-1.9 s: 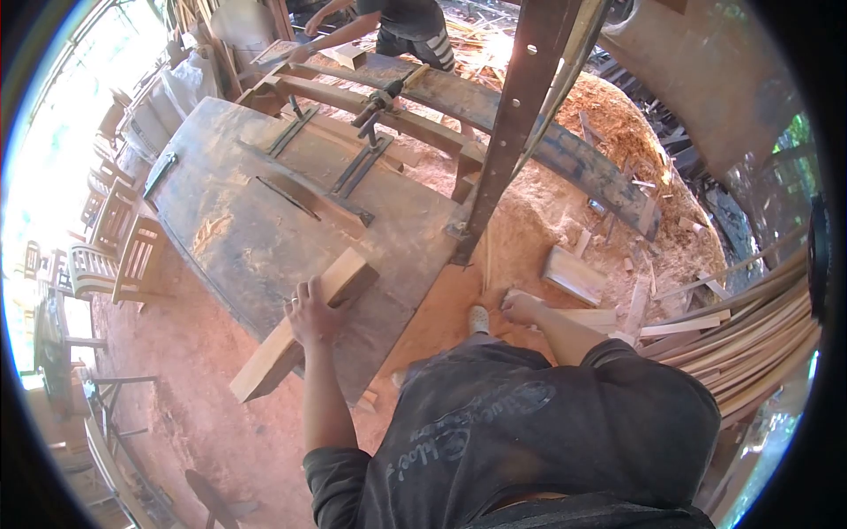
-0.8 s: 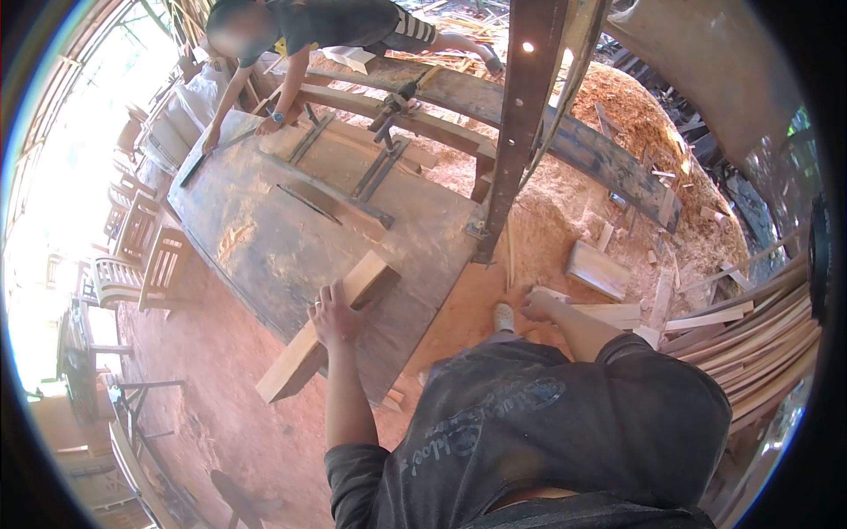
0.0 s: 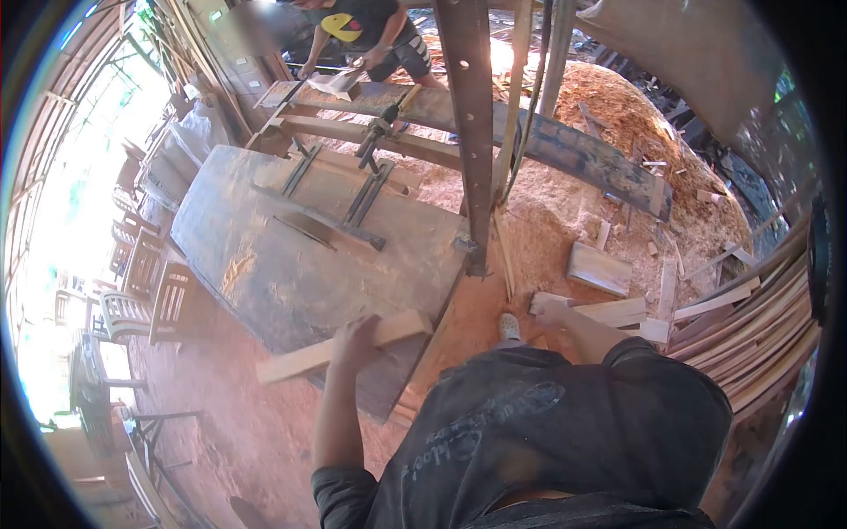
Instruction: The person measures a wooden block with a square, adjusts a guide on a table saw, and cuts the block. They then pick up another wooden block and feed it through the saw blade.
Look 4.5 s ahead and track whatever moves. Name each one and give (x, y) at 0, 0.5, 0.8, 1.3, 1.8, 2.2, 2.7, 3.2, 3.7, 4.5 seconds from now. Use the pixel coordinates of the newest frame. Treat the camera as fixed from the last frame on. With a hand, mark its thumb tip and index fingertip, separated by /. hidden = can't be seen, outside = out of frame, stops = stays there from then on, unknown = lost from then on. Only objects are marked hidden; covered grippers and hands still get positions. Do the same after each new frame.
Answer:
left hand: (382, 348)/(378, 325) (372, 366)/(367, 332) (352, 332)/(338, 320) (347, 329)/(345, 325) stops
right hand: (535, 323)/(535, 320) (522, 310)/(521, 311) (531, 316)/(531, 317) (527, 315)/(528, 315) stops

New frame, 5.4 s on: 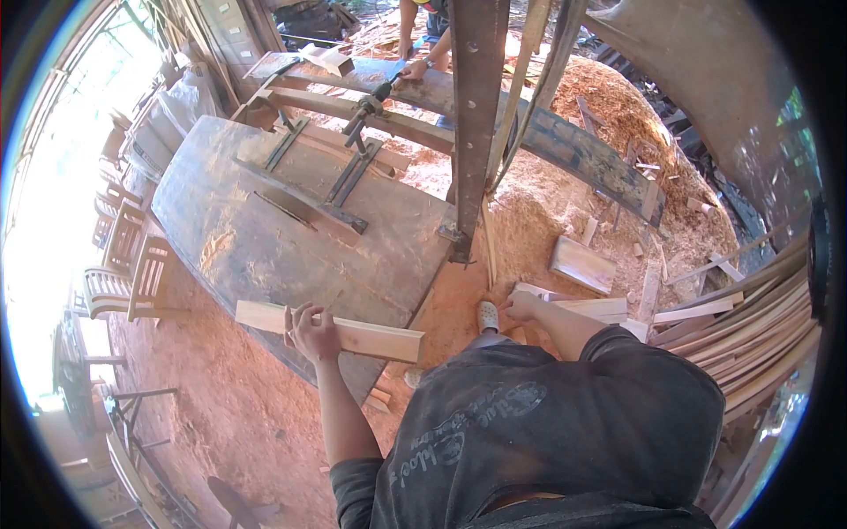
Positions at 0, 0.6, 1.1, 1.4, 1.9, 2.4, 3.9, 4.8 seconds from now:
long pale wooden block: (328, 333) (329, 333) (329, 333) (328, 332) (329, 332) (329, 331) (315, 325) (311, 327)
left hand: (323, 316)/(322, 311) (324, 315)/(322, 311) (324, 315)/(322, 311) (323, 314)/(321, 310) (320, 314)/(277, 326) (321, 314)/(280, 317) (300, 310)/(261, 302) (302, 309)/(264, 304)
right hand: (505, 313)/(505, 310) (505, 315)/(506, 311) (502, 313)/(503, 310) (502, 313)/(502, 309) (495, 306)/(495, 302) (479, 217)/(482, 215) (448, 135)/(451, 120) (444, 127)/(451, 129)

